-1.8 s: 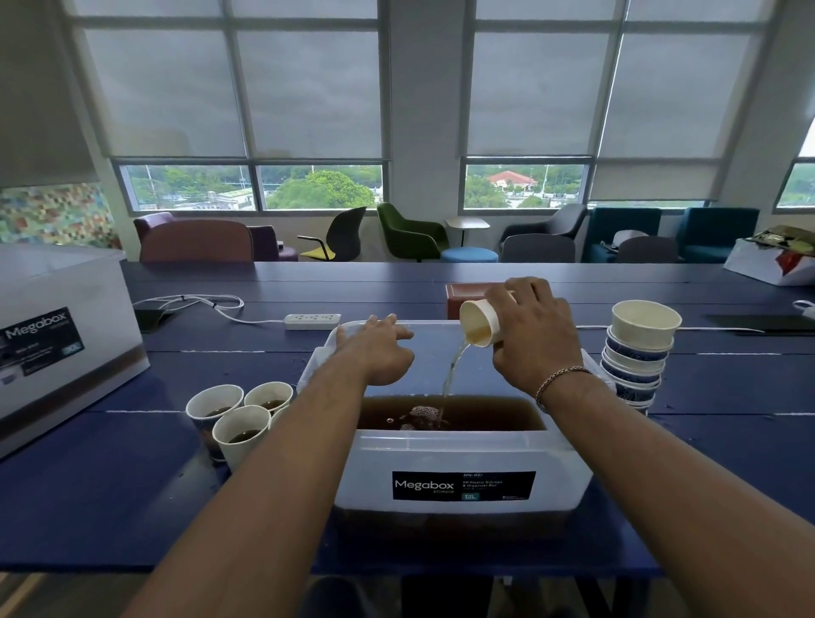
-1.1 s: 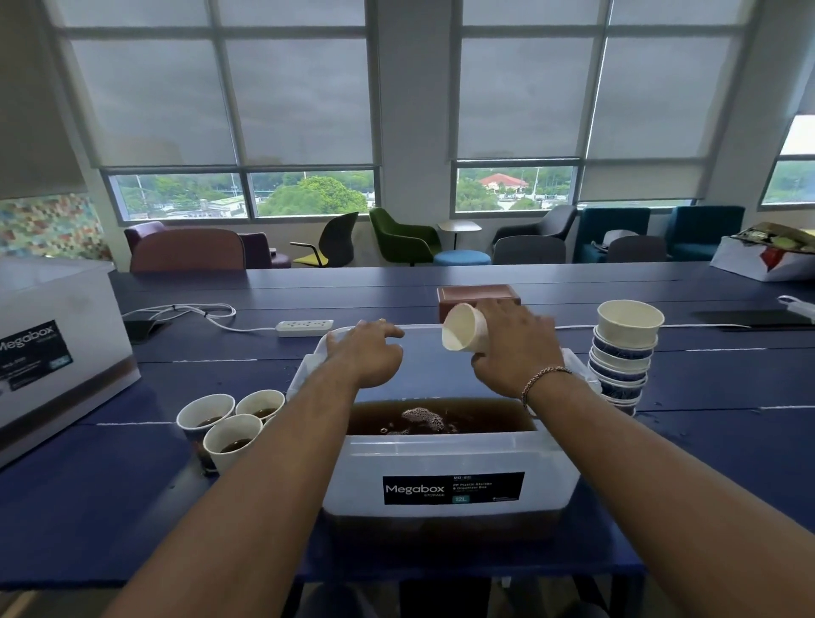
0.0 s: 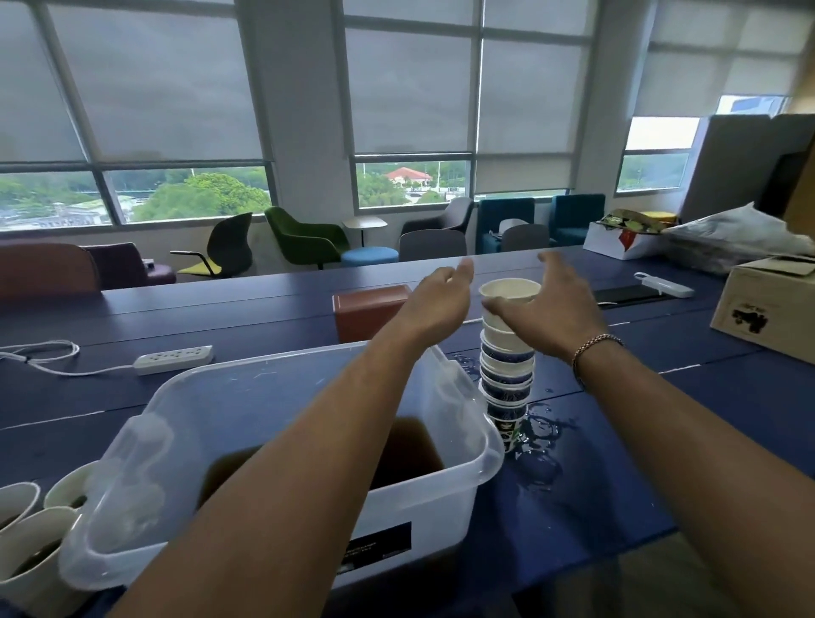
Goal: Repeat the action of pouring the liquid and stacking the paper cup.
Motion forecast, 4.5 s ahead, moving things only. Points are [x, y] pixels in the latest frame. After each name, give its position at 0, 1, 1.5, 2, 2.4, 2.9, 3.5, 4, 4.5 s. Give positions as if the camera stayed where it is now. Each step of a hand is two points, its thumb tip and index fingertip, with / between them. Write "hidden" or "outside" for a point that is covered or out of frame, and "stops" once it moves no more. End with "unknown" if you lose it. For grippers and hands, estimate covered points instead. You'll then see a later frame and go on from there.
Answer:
green and black patterned paper cup: [74, 488] [89, 484] [95, 471] [132, 306] [312, 318] [353, 355] [346, 381] [347, 379] [346, 366]
left hand: [468, 255]/[460, 268] [76, 474]/[103, 451] [67, 449]/[73, 442] [104, 277]/[103, 266] [264, 265]/[273, 294] [273, 362]/[274, 341] [267, 380]/[271, 343] stops
right hand: [484, 297]/[537, 256] [58, 408]/[74, 392] [89, 408]/[108, 400] [115, 348]/[153, 300] [289, 337]/[321, 292] [346, 389]/[363, 337] [357, 407]/[360, 361] [360, 405]/[354, 358] [359, 394]/[355, 335]

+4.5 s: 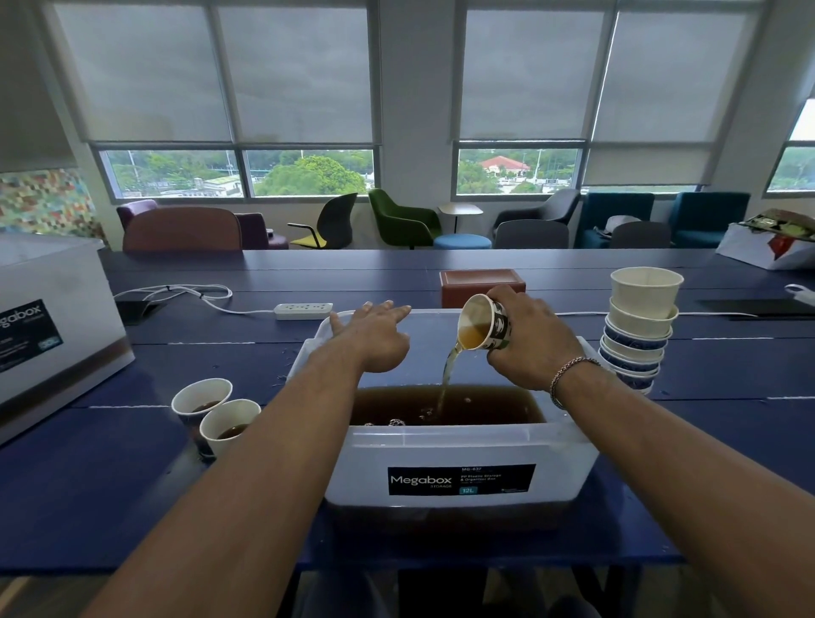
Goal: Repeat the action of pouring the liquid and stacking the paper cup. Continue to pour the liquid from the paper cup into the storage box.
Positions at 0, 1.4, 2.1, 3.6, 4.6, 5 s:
green and black patterned paper cup: [484, 324] [474, 316] [536, 270] hidden [645, 286] [645, 286]
blue and orange paper cup: [272, 422] [272, 422] [272, 422] [272, 422] [302, 272] [427, 259]
left hand: [404, 332]/[408, 300] [403, 333]/[408, 301] [513, 235]/[525, 251] [279, 387]/[282, 393] [283, 260]/[281, 255] [401, 241]/[399, 254]
right hand: [486, 353]/[488, 300] [489, 343]/[471, 286] [524, 293]/[551, 236] [275, 306]/[283, 300] [320, 303]/[337, 264] [406, 278]/[430, 234]

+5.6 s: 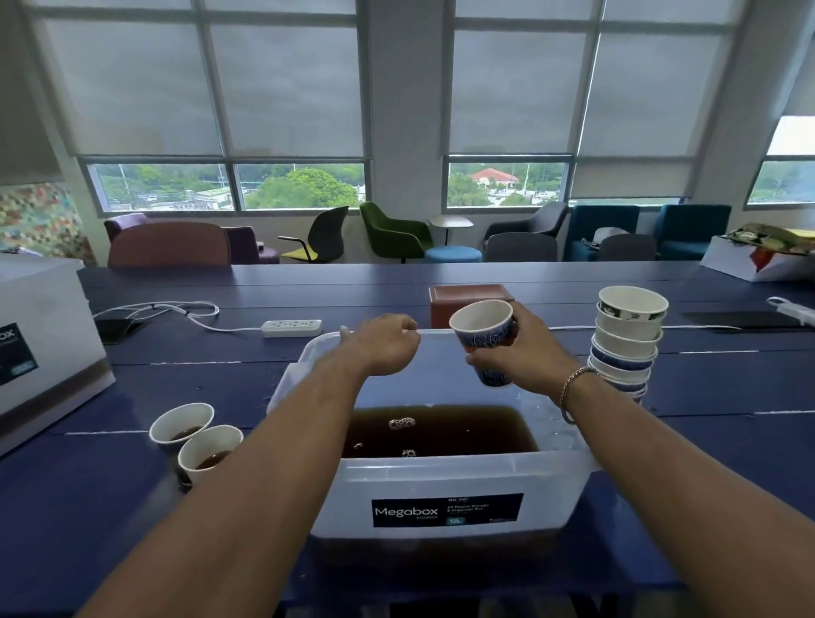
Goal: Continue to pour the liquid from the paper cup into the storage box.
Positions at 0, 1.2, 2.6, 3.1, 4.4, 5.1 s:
blue and orange paper cup: [485, 338] [465, 358] [470, 344] [469, 344] [471, 317] [646, 232]
left hand: [413, 327]/[417, 328] [408, 354]/[403, 320] [412, 346]/[403, 322] [417, 322]/[405, 325] [442, 263]/[441, 283] [636, 182]/[630, 201]
right hand: [465, 356]/[483, 310] [463, 385]/[469, 341] [478, 369]/[475, 315] [479, 369]/[470, 312] [462, 348]/[481, 293] [630, 242]/[680, 177]

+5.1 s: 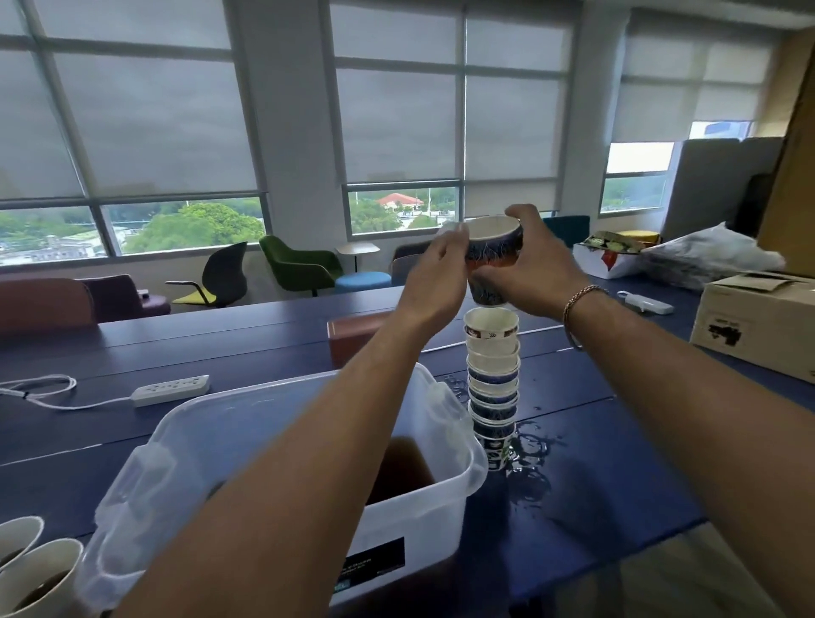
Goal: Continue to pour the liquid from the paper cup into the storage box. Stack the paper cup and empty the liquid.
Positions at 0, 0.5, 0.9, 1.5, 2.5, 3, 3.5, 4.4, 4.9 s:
blue and orange paper cup: [492, 257] [477, 301] [490, 324] stops
plain white paper cup: [41, 584] [41, 584] [41, 584] [41, 584] [56, 481] [210, 357] [342, 361] [334, 399] [331, 403]
left hand: [462, 219]/[469, 233] [441, 263]/[440, 281] [444, 269]/[437, 286] [149, 382]/[173, 383] [35, 446]/[41, 440] [201, 314]/[199, 319] [294, 324]/[297, 352] [259, 403]/[292, 374] [260, 405]/[292, 375]
right hand: [471, 271]/[503, 211] [464, 303]/[488, 259] [472, 313]/[495, 276] [149, 393]/[159, 383] [120, 420]/[112, 418] [191, 377]/[227, 330] [322, 367]/[347, 329] [333, 421]/[347, 389] [335, 419]/[346, 390]

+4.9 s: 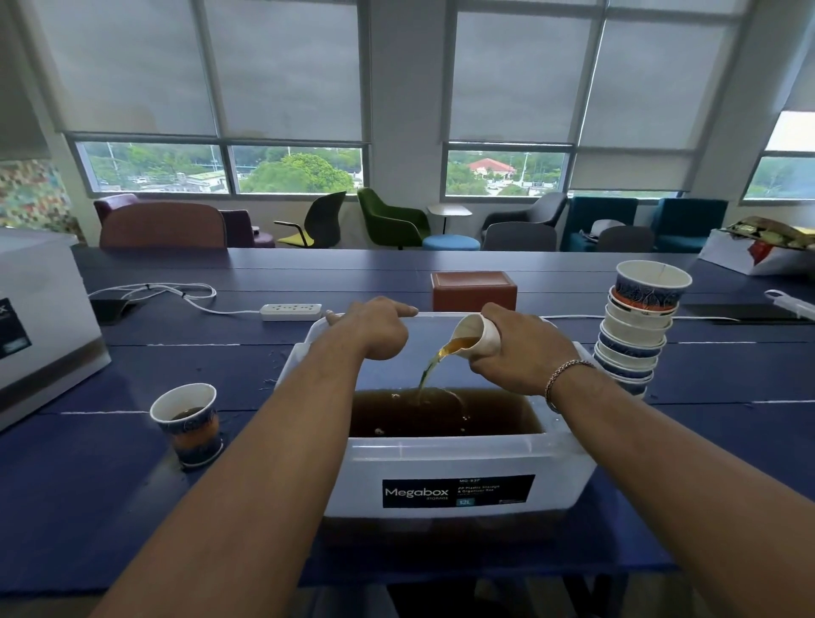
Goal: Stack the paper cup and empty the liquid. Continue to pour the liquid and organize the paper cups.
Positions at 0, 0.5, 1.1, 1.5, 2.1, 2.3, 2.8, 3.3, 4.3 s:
plain white paper cup: [475, 336] [474, 336] [474, 339] [473, 338] [473, 319] [468, 325] [612, 214] [656, 268] hidden
left hand: [389, 332]/[418, 310] [390, 331]/[416, 309] [396, 335]/[417, 309] [396, 334]/[415, 308] [394, 334]/[417, 307] [415, 303]/[427, 308] [571, 181]/[584, 200] [644, 221]/[628, 234] [171, 393]/[160, 403]
right hand: [463, 356]/[477, 331] [465, 356]/[477, 327] [470, 360]/[475, 322] [472, 361]/[474, 314] [489, 353]/[478, 291] [478, 350]/[476, 299] [585, 219]/[636, 153] [635, 261]/[685, 229] [216, 331]/[232, 321]

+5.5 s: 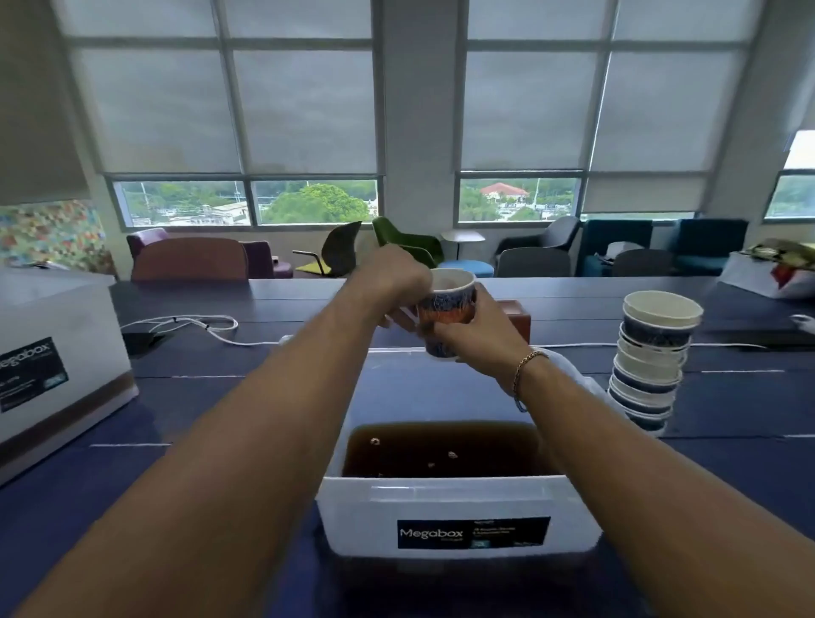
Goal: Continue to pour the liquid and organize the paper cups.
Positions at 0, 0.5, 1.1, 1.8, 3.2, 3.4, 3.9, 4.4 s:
blue and orange paper cup: [446, 312] [493, 352] [482, 372] [490, 364] [487, 355] [484, 355] [478, 354] [465, 360]
left hand: [420, 280]/[419, 292] [425, 327]/[420, 349] [423, 350]/[425, 340] [427, 357]/[423, 340] stops
right hand: [428, 330]/[447, 288] [473, 373]/[491, 323] [476, 412]/[482, 358] [487, 400]/[495, 349] [492, 384]/[494, 325] [491, 384]/[490, 323] [489, 377]/[480, 318] [484, 388]/[471, 330]

